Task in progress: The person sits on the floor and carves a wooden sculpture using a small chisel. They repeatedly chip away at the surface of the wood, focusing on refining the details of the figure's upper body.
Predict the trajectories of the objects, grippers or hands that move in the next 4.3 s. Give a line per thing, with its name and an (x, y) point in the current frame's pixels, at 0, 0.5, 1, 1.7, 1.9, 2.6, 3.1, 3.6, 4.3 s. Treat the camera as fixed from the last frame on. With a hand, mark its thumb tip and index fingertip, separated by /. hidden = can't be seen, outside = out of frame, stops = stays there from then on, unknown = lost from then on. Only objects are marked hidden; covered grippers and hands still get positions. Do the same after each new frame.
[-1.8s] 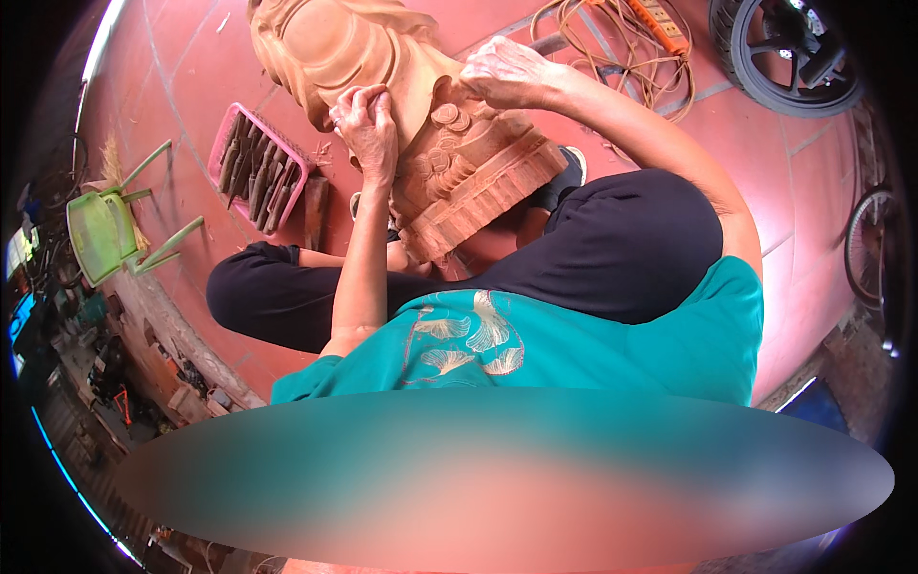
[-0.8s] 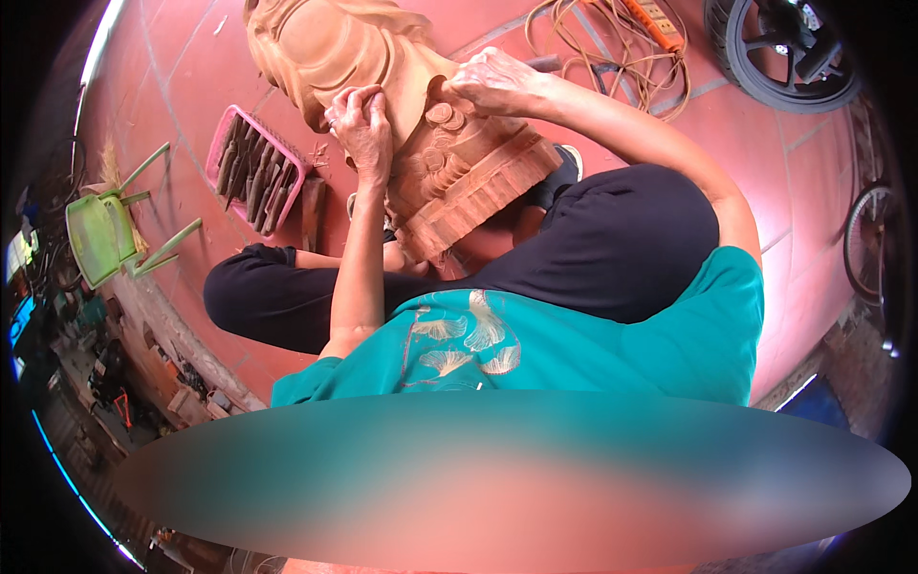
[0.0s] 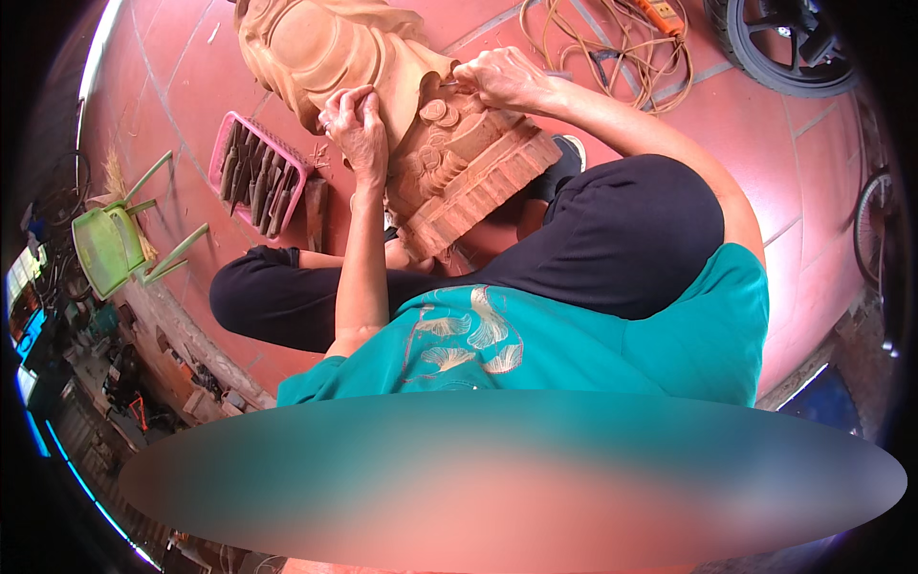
small wood chisel: (496, 77) (505, 73) (521, 71) (500, 73) (501, 79) (508, 74) (498, 78) (502, 80) (508, 86)
right hand: (472, 90)/(468, 81) (487, 75)/(486, 72) (498, 74)/(492, 71) (476, 82)/(476, 74) (471, 98)/(473, 74) (486, 74)/(485, 70) (484, 80)/(481, 73) stops

